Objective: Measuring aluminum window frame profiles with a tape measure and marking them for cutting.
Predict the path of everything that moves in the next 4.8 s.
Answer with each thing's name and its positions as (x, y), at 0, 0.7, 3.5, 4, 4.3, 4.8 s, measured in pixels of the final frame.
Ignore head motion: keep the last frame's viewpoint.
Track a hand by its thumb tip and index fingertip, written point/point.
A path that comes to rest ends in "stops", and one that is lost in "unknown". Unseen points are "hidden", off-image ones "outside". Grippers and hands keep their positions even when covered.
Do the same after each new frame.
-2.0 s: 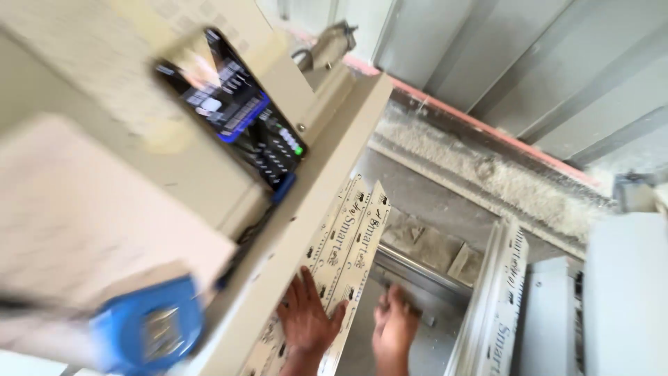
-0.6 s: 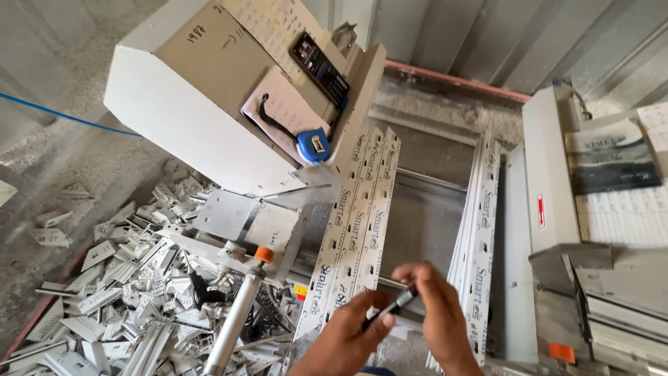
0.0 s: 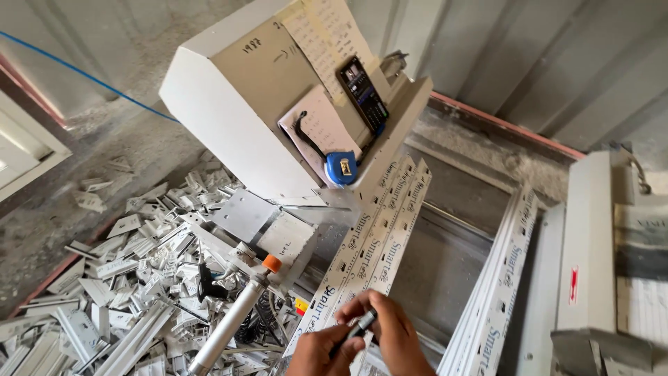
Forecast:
black marker: (355, 331) (289, 334) hidden hidden hidden (281, 326)
blue-capped pen: (368, 148) (368, 148) (351, 123) (347, 123) (367, 135) (368, 285)
left hand: (361, 343)/(359, 334) (311, 332)/(309, 328) unknown
right hand: (382, 292)/(354, 309) (379, 152)/(363, 149) (321, 132)/(325, 127) (317, 127)/(322, 124) (337, 141)/(343, 136) (334, 308)/(335, 301)

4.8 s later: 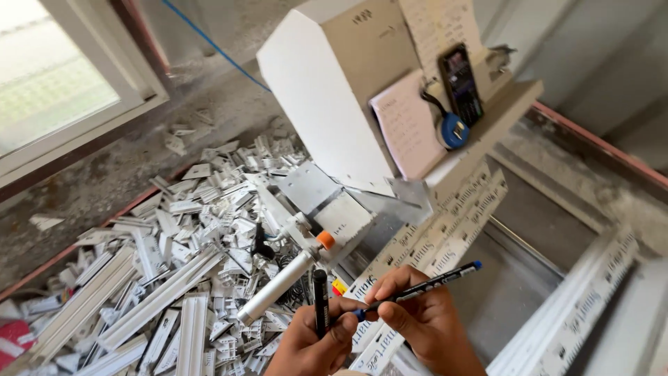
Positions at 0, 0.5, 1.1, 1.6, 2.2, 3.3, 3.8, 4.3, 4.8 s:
black marker: (320, 303) (321, 315) (342, 320) (343, 331) (425, 180) (427, 151) stops
blue-capped pen: (420, 289) (416, 329) (404, 337) (387, 371) hidden hidden hidden hidden hidden
set of three white frame profiles: (423, 254) (423, 254) (423, 254) (423, 254) (423, 254) (423, 254) (433, 244) (416, 242) (416, 238)
left hand: (352, 316)/(367, 318) (351, 333)/(361, 338) (366, 336)/(367, 343) (370, 360)/(363, 358) (403, 196)/(387, 201) (377, 352)/(374, 341) outside/(390, 326) (364, 338)/(358, 301) (362, 335)/(352, 299)
right hand: (384, 305)/(385, 298) (363, 345)/(371, 335) (437, 313)/(424, 293) (415, 342)/(394, 350) (457, 304)/(459, 282) (446, 276)/(438, 289) (458, 258)/(446, 256) (429, 248)/(427, 255) (429, 239)/(427, 248)

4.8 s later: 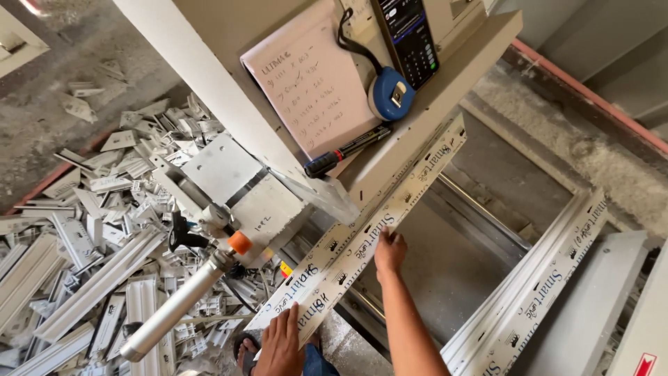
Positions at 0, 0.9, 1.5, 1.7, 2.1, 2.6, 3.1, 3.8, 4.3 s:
set of three white frame profiles: (360, 238) (342, 240) (428, 226) stops
stack of white frame profiles: (532, 287) (532, 287) (532, 287) (532, 287) (556, 308) (566, 209) (448, 110) (403, 148) (322, 157)
left hand: (303, 338)/(291, 301) (282, 336)/(273, 297) (364, 338)/(356, 301) (447, 356)/(438, 333) (557, 335)/(535, 332) (561, 258)/(571, 239) (451, 183)/(467, 152) (410, 224)/(417, 190) (316, 280)/(327, 271)
right hand: (384, 226)/(383, 234) (369, 215)/(374, 216) (412, 276)/(446, 276) (469, 346)/(531, 362) (475, 365)/outside (504, 308)/(551, 274) (465, 311)/(506, 256) (444, 322)/(464, 272) (480, 312)/(469, 300)

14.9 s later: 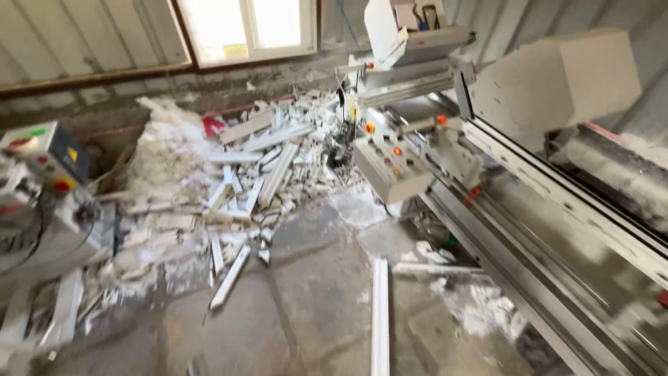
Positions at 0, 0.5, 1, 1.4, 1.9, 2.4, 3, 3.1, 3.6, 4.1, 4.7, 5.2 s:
set of three white frame profiles: (407, 89) (407, 89) (407, 89) (407, 89) (447, 102) (446, 133) (459, 105) (460, 102) (462, 100) (461, 103) (451, 109) (455, 110)

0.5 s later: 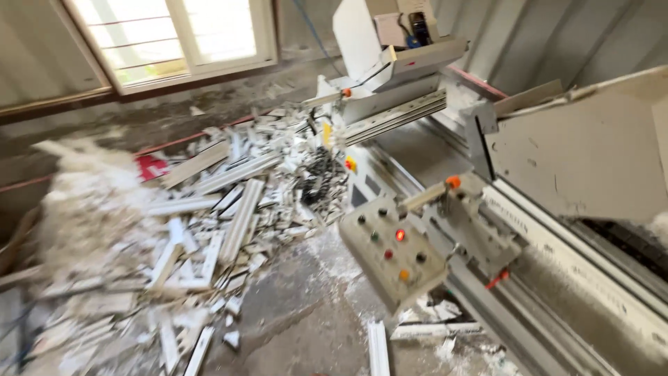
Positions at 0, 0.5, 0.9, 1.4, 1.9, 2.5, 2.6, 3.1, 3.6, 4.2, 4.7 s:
set of three white frame profiles: (395, 117) (395, 117) (395, 117) (421, 122) (425, 157) (436, 126) (437, 123) (439, 120) (438, 123) (428, 131) (432, 134)

